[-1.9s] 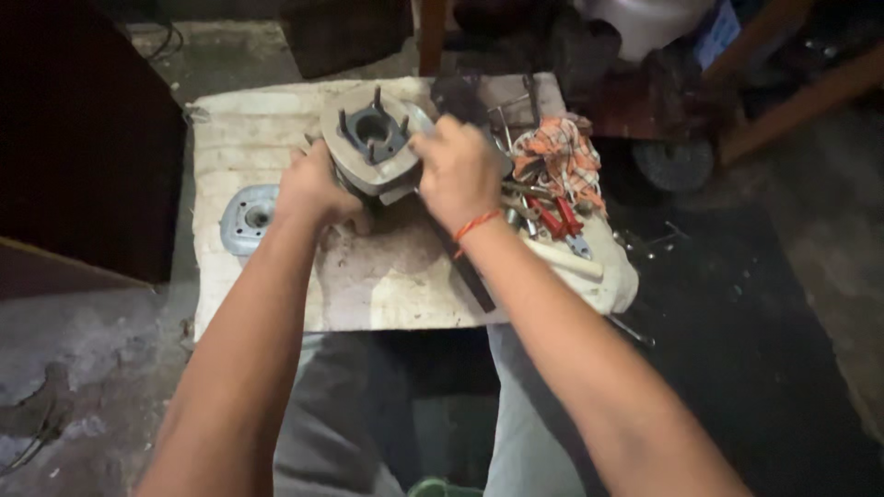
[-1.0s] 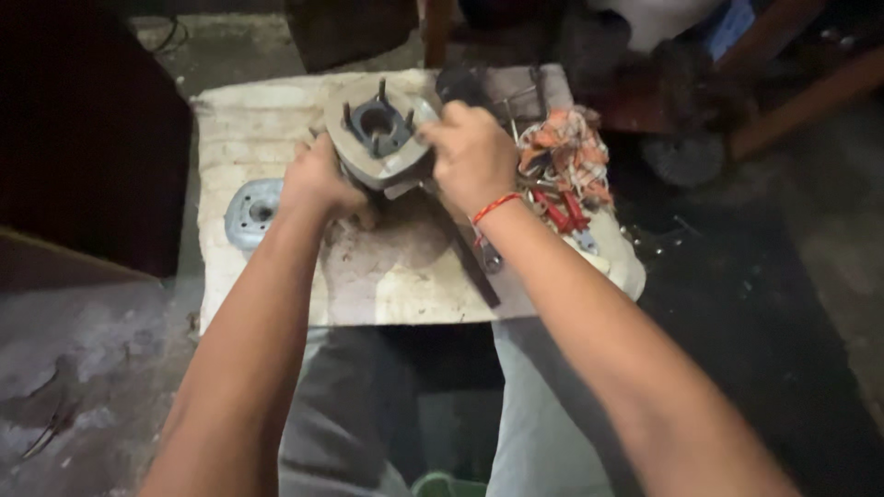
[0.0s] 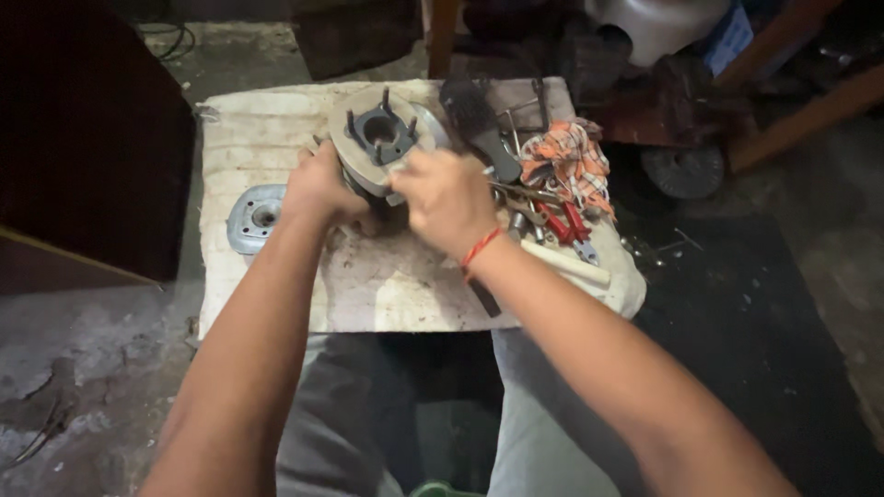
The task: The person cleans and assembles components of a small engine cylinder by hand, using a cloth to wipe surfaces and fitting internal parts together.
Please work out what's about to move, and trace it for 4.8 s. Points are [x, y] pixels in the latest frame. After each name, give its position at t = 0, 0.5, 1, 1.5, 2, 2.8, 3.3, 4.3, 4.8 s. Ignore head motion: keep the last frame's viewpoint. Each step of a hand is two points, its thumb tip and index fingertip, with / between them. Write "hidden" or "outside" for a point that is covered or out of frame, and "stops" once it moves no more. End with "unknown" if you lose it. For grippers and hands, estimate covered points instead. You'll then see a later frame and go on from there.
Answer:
right hand: [417, 188]/[397, 187] [431, 159]/[415, 154] [405, 193]/[380, 179] [402, 179]/[386, 174] [396, 188]/[375, 181] [430, 173]/[410, 168] [415, 199]/[388, 192] [426, 160]/[406, 157] [388, 225]/[373, 223]

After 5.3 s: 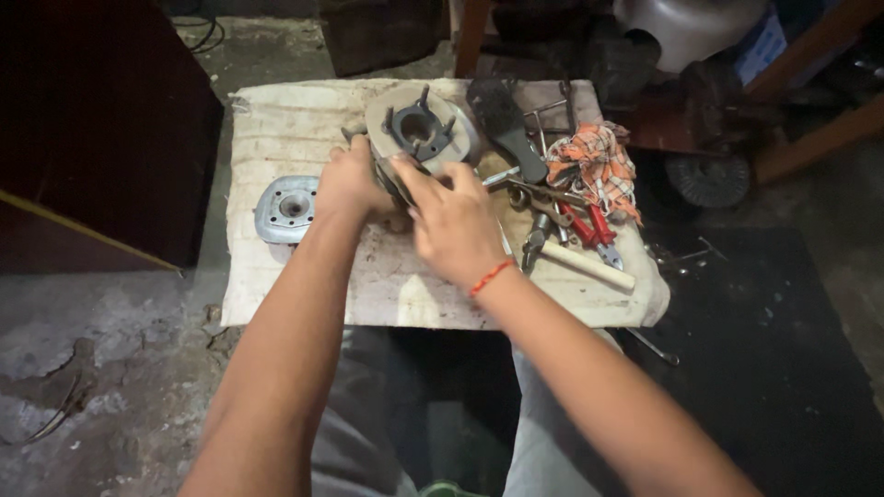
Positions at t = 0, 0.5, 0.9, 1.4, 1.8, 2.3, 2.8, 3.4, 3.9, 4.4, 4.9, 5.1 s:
small piece of reddish-brown sandpaper: [406, 166] [386, 136] [396, 148] [412, 163] [408, 167] [410, 174] [398, 168] [390, 140] [397, 150] [420, 182] [377, 132] [408, 175]
left hand: [404, 209]/[363, 147] [397, 189]/[365, 132] [400, 196]/[367, 146] [402, 183]/[366, 149] [391, 177]/[361, 150] [393, 178]/[362, 148] [401, 174]/[364, 144] [395, 166]/[378, 145] [383, 160]/[362, 148] [412, 191]/[362, 150] [389, 169]/[372, 131] [402, 170]/[368, 145]
right hand: [418, 211]/[394, 158] [383, 184]/[374, 125] [401, 205]/[389, 151] [405, 212]/[395, 161] [399, 225]/[391, 170] [394, 228]/[394, 174] [400, 221]/[387, 179] [357, 195]/[376, 134] [368, 196]/[385, 146] [415, 236]/[401, 181] [363, 188]/[360, 137] [395, 230]/[387, 175]

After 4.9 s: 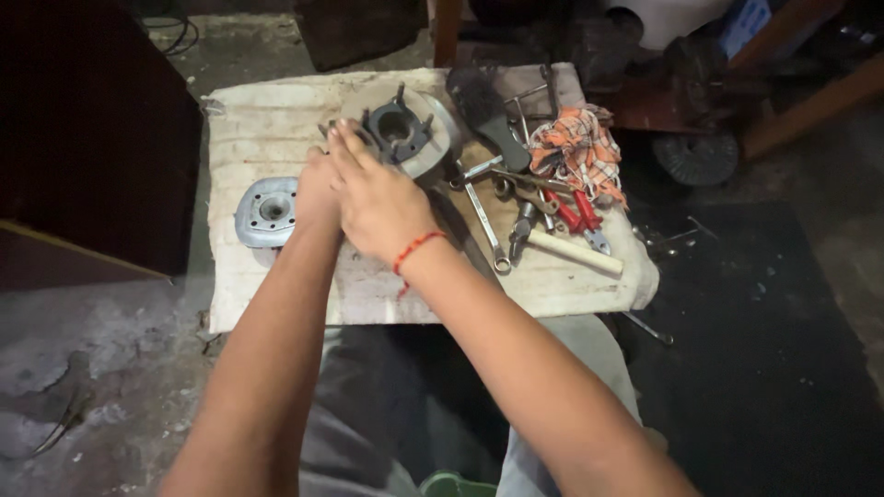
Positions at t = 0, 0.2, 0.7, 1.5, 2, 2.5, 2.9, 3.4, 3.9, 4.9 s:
small piece of reddish-brown sandpaper: [351, 130] [384, 171] [363, 139] [434, 114] [431, 107] [434, 105] [428, 105] [421, 95] [411, 93] [420, 107]
left hand: [367, 167]/[349, 129] [381, 167]/[345, 144] [370, 164]/[351, 144] [374, 224]/[337, 152] [367, 225]/[350, 149] [338, 116]/[356, 88] [386, 99]/[361, 69] [383, 96]/[369, 85] [379, 102]/[367, 93] [375, 98]/[366, 90]
right hand: [340, 187]/[334, 135] [374, 227]/[363, 172] [351, 192]/[345, 140] [433, 147]/[431, 98] [410, 159]/[421, 102] [411, 161]/[423, 107] [412, 163]/[416, 107] [430, 157]/[416, 117] [419, 127]/[416, 73] [415, 119]/[438, 112]

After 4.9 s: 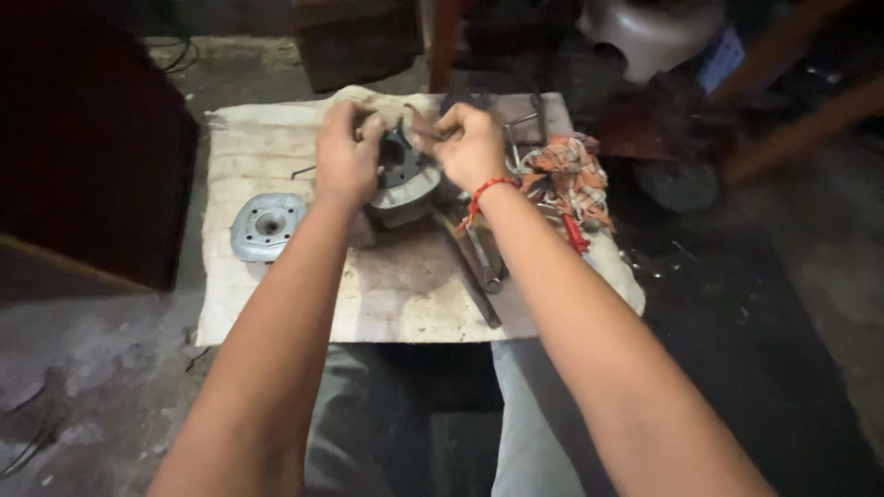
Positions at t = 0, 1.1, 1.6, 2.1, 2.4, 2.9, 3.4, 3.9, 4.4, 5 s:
small piece of reddish-brown sandpaper: [420, 130] [424, 148] [430, 148] [415, 131] [434, 154] [450, 150] [447, 134] [450, 137] [450, 139] [454, 149]
left hand: [379, 121]/[369, 114] [378, 125]/[370, 118] [378, 124]/[369, 120] [382, 124]/[371, 120] [388, 129]/[375, 129] [404, 154]/[377, 127] [386, 151]/[372, 113] [392, 158]/[373, 121] [393, 114]/[375, 118] [380, 129]/[379, 125]
right hand: [415, 140]/[437, 134] [425, 161]/[444, 155] [430, 161]/[447, 158] [421, 138]/[429, 130] [436, 167]/[450, 164] [434, 162]/[453, 147] [429, 149]/[448, 137] [433, 151]/[450, 138] [435, 156]/[451, 153] [438, 162]/[450, 155]

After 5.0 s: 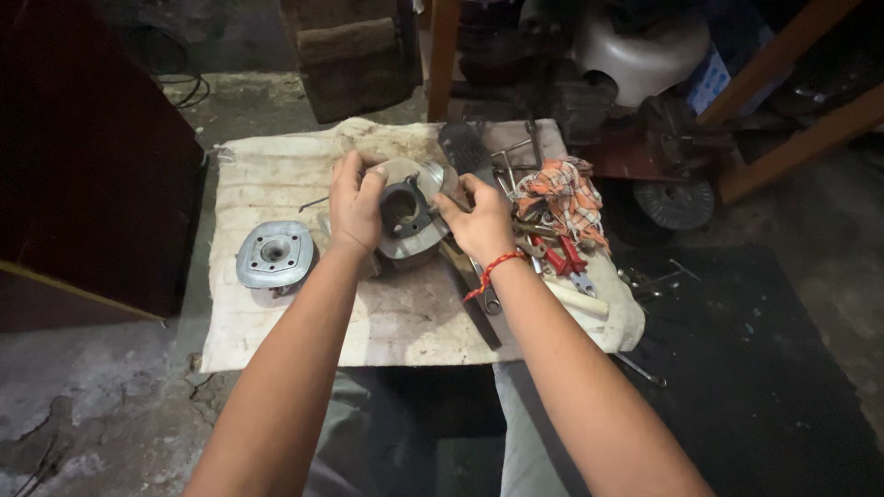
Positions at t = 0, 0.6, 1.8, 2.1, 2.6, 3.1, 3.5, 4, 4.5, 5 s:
small grey engine with finned cylinder and studs: [402, 214] [398, 205] [387, 199] [389, 194] [390, 193] [391, 201] stops
small piece of reddish-brown sandpaper: [452, 186] [442, 171] [459, 221] [419, 271] [441, 261] [409, 162] [418, 166] [410, 148] [432, 165] [418, 166]
left hand: [379, 170]/[379, 165] [389, 187]/[370, 148] [376, 179]/[367, 151] [372, 165]/[366, 145] [370, 167]/[365, 147] [380, 187]/[371, 156] stops
right hand: [436, 199]/[448, 192] [426, 185]/[445, 169] [453, 214]/[453, 216] [413, 283]/[420, 246] [438, 274]/[435, 257] [424, 179]/[426, 163] [428, 173]/[432, 163] [412, 158]/[429, 154] [425, 180]/[444, 180] [430, 181]/[438, 172]

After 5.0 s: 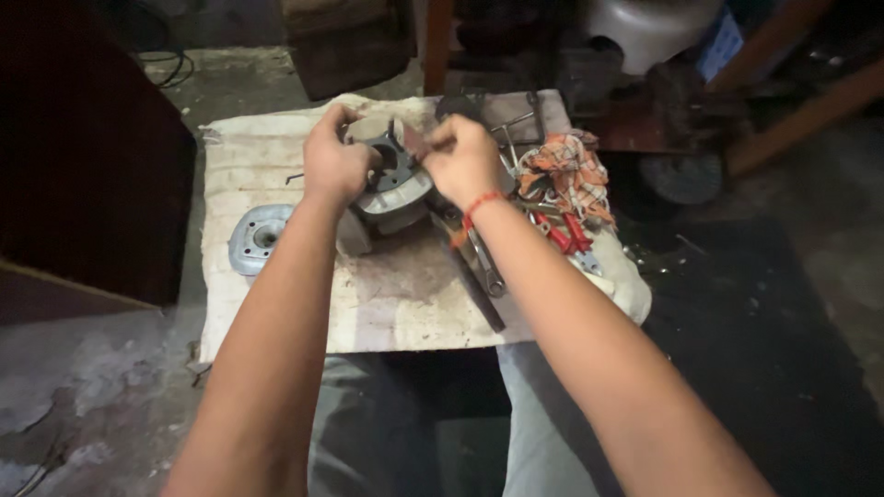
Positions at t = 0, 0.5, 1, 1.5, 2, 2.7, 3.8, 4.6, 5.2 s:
small piece of reddish-brown sandpaper: [410, 137] [400, 122] [411, 141] [413, 145] [400, 130] [400, 141] [396, 121] [410, 144] [397, 114]
right hand: [423, 152]/[431, 142] [399, 137]/[419, 131] [416, 153]/[431, 147] [417, 162]/[432, 157] [409, 138]/[419, 130] [405, 147]/[418, 138] [402, 132]/[418, 126] [402, 142]/[426, 147] [395, 127]/[413, 119]

